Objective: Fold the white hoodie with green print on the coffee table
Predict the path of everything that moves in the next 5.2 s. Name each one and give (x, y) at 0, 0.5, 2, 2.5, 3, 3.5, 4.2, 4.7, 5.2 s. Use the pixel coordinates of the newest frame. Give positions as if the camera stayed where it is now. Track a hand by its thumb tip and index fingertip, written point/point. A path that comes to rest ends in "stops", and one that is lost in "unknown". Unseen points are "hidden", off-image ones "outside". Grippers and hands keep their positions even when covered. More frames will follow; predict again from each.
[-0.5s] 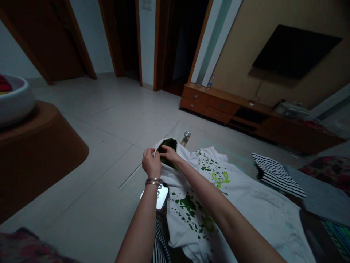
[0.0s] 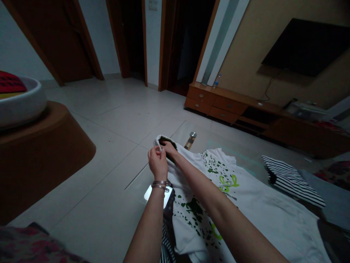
white hoodie with green print: (235, 201) (234, 200) (251, 208) (242, 206) (242, 206) (242, 205) (241, 204) (239, 205) (240, 207)
left hand: (162, 150)/(160, 147) (160, 158)/(159, 150) (160, 148)/(158, 148) (157, 151)/(153, 152) (152, 146)/(150, 150) (154, 145)/(152, 146) (156, 143)/(156, 141) (158, 150)/(159, 146) (155, 147)/(157, 151)
right hand: (155, 143)/(155, 142) (165, 145)/(164, 147) (210, 176)/(206, 175) (165, 147)/(163, 139) (166, 158)/(167, 148) (162, 160)/(160, 150) (164, 154)/(159, 153) (184, 165)/(181, 162) (184, 172)/(180, 169)

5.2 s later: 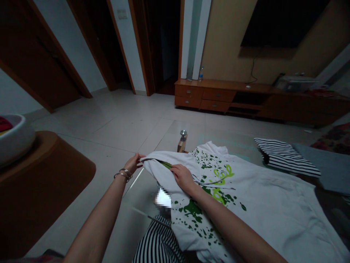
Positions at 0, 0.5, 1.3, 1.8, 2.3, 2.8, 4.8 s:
white hoodie with green print: (231, 196) (232, 202) (233, 208) (229, 199) (226, 200) (261, 215) (245, 196)
right hand: (173, 173)/(169, 171) (207, 181)/(202, 176) (225, 173)/(221, 170) (229, 144)/(226, 141) (292, 183)/(286, 177) outside (334, 197)/(322, 196)

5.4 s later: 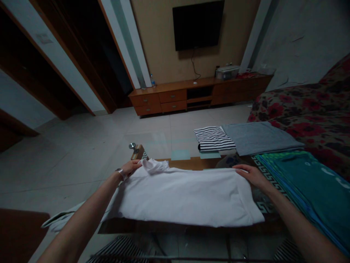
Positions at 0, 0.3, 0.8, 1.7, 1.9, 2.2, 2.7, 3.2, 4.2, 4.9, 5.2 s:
white hoodie with green print: (178, 196) (177, 194) (178, 195) (178, 194) (179, 197) (180, 195) (180, 192) (178, 195) (164, 211) (164, 213) (162, 211)
left hand: (144, 166)/(145, 166) (150, 161)/(148, 163) (164, 169)/(168, 171) (173, 171)/(172, 169) (171, 171)/(167, 170) (171, 170)/(169, 168) unknown
right hand: (235, 171)/(232, 170) (237, 173)/(233, 171) (242, 178)/(237, 175) (241, 177)/(240, 173) (241, 178)/(240, 178) (241, 176)/(238, 176) (241, 173)/(238, 169) (242, 184)/(249, 176) (135, 186)/(133, 185) (136, 180)/(139, 180) (138, 183)/(141, 181)

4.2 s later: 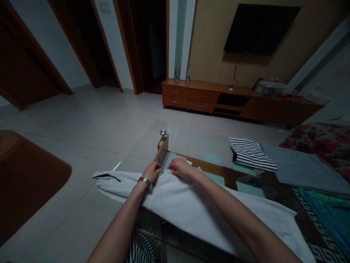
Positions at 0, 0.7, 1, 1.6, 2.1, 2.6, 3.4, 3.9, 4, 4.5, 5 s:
white hoodie with green print: (200, 206) (199, 208) (197, 205) (196, 201) (190, 202) (192, 201) (194, 201) (191, 199) stops
left hand: (160, 171)/(161, 170) (154, 173)/(153, 173) (165, 171)/(166, 169) (166, 172)/(170, 171) (165, 173)/(164, 169) (165, 174)/(165, 168) (166, 170)/(164, 170) (162, 169)/(160, 168) stops
right hand: (173, 171)/(170, 170) (172, 165)/(173, 166) (176, 169)/(177, 168) (186, 163)/(189, 163) (185, 151)/(185, 152) (192, 173)/(194, 172) (186, 163)/(189, 160) (181, 160)/(179, 157) (180, 160)/(178, 155) (182, 188)/(179, 188) (200, 180)/(196, 166)

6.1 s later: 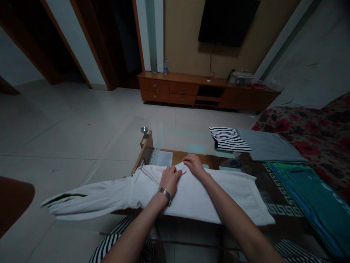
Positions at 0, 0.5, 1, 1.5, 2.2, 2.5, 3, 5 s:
white hoodie with green print: (180, 194) (183, 193) (184, 196) (187, 197) (191, 198) (190, 196) (189, 195) (199, 202)
left hand: (176, 176)/(183, 173) (149, 172)/(157, 163) (140, 169)/(139, 168) (140, 198)/(142, 183) (112, 194)/(114, 189) (110, 193)/(116, 189) (113, 188)/(112, 186) (189, 184)/(186, 171)
right hand: (186, 161)/(183, 161) (179, 178)/(174, 175) (182, 182)/(176, 178) (186, 187)/(179, 182) (152, 185)/(149, 184) (131, 187)/(129, 186) (133, 181)/(132, 181) unknown

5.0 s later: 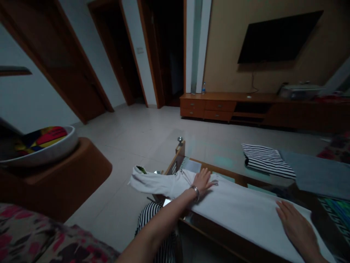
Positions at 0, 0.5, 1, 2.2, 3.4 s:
white hoodie with green print: (219, 200) (219, 198) (216, 201) (232, 205) (236, 207)
left hand: (211, 183)/(211, 173) (136, 172)/(137, 167) (141, 155)/(141, 154) (179, 177)/(177, 175) (184, 184)/(178, 172)

